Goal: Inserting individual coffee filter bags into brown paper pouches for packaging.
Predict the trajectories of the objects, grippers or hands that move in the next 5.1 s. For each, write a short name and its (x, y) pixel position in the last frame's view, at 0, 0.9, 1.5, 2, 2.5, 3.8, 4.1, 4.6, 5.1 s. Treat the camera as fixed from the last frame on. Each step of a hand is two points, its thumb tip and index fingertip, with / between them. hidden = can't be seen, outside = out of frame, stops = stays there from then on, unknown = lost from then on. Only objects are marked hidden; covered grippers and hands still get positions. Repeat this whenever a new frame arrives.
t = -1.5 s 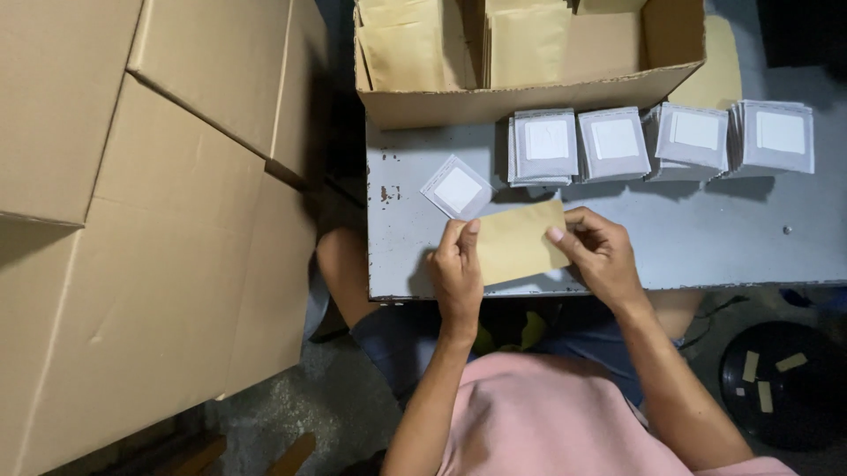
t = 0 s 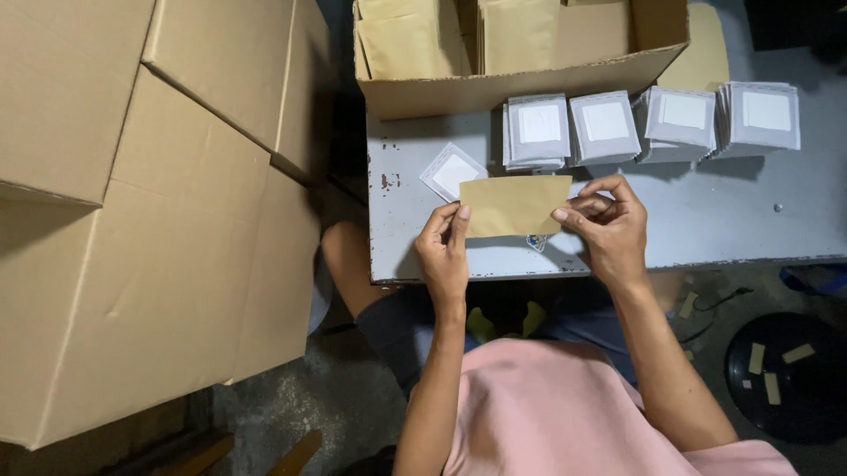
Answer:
brown paper pouch: (515, 206) (518, 202) (521, 204) (517, 214) (493, 199) (355, 201) (354, 204) (385, 193) (442, 202)
white coffee filter bag: (454, 176) (454, 176) (454, 176) (454, 176) (454, 176) (431, 177) (447, 184) (502, 216) (501, 218)
left hand: (465, 206)/(469, 208) (467, 206)/(473, 206) (467, 206)/(470, 206) (463, 204)/(473, 204) (448, 211)/(411, 167) (373, 200)/(310, 199) (367, 206)/(310, 200) (389, 201)/(347, 177) (451, 226)/(419, 173)
right hand: (556, 213)/(581, 193) (555, 203)/(564, 198) (563, 207)/(554, 199) (554, 210)/(532, 214) (515, 259)/(507, 214) (444, 193)/(426, 150) (448, 192)/(443, 180) (506, 222)/(515, 198) (506, 219)/(506, 209)

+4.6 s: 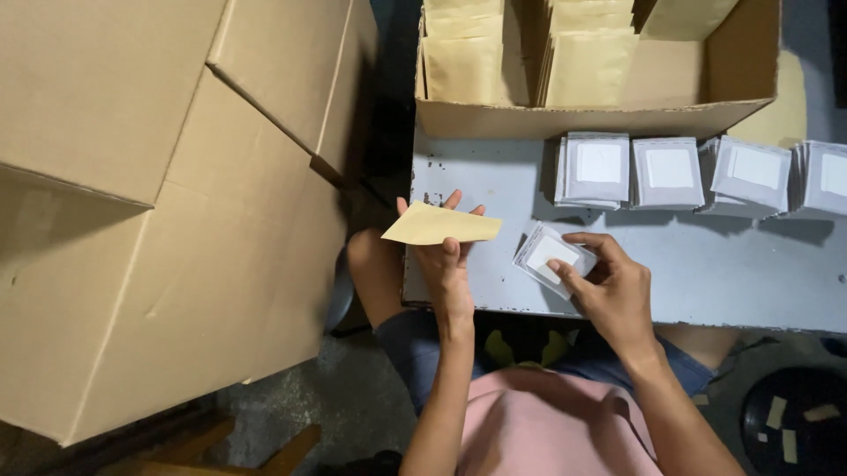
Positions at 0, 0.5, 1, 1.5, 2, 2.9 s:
brown paper pouch: (439, 226) (500, 245) (528, 241) (549, 256) (551, 262) (541, 274)
white coffee filter bag: (553, 259) (567, 276) stops
left hand: (448, 241)/(398, 201) (515, 279)/(474, 206) (486, 245)/(483, 250) (496, 257)/(492, 258) (496, 254)/(494, 258) (487, 252)/(492, 253)
right hand: (556, 266)/(570, 242) (565, 270)/(569, 262) (574, 265)/(594, 241) (582, 258)/(596, 258) (593, 265)/(584, 266) (591, 277)/(567, 274)

